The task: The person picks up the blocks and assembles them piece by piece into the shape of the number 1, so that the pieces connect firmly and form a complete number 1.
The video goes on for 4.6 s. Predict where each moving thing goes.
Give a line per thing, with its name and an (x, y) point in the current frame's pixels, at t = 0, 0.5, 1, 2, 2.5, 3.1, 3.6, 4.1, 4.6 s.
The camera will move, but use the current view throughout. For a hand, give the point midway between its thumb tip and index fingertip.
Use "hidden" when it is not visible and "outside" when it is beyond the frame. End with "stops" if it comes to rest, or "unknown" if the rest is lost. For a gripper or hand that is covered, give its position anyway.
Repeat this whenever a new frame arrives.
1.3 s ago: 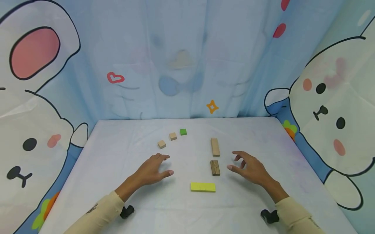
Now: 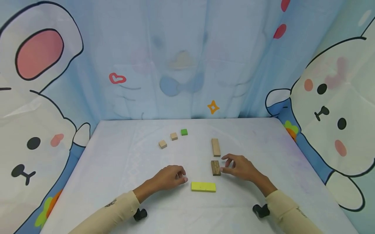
yellow rectangular block: (203, 187) (203, 187) (204, 187) (199, 185) (196, 184) (191, 182) (189, 183) stops
left hand: (197, 176) (202, 182) (204, 185) (199, 183) (195, 180) (191, 179) (189, 180) stops

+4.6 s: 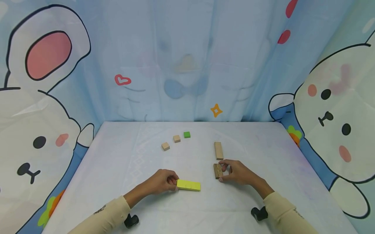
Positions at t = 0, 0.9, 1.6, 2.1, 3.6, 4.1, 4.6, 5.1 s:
dark brown wooden block: (218, 171) (218, 171) (216, 170) (213, 170) (201, 170) (198, 171) (194, 172) (191, 173)
right hand: (228, 170) (230, 169) (227, 168) (224, 168) (212, 169) (209, 169) (206, 170) (203, 171)

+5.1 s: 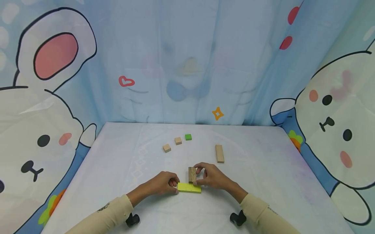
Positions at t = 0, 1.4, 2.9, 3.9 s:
right hand: (204, 173) (202, 174) (202, 174) (219, 161)

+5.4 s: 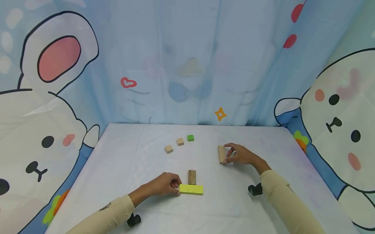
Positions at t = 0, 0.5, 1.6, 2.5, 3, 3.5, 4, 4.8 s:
long light wooden block: (222, 154) (222, 154) (222, 154) (220, 155) (215, 157) (211, 158) (205, 158) (198, 159)
right hand: (233, 152) (232, 152) (232, 153) (230, 154) (225, 155) (220, 156) (214, 157) (208, 158)

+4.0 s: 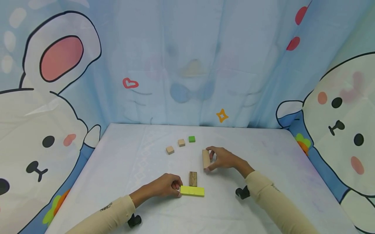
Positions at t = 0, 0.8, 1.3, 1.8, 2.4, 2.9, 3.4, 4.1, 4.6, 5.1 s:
long light wooden block: (206, 160) (199, 161) (197, 161) (195, 161) stops
right hand: (216, 158) (209, 159) (206, 159) stops

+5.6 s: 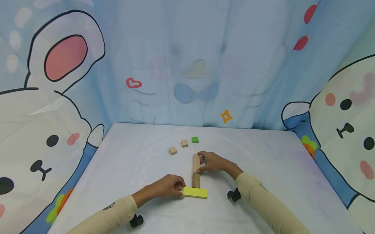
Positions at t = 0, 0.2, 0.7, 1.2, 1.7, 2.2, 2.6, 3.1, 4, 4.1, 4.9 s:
right hand: (207, 161) (207, 161) (207, 160) (207, 159) (210, 152) (211, 147) (209, 144) (209, 141) stops

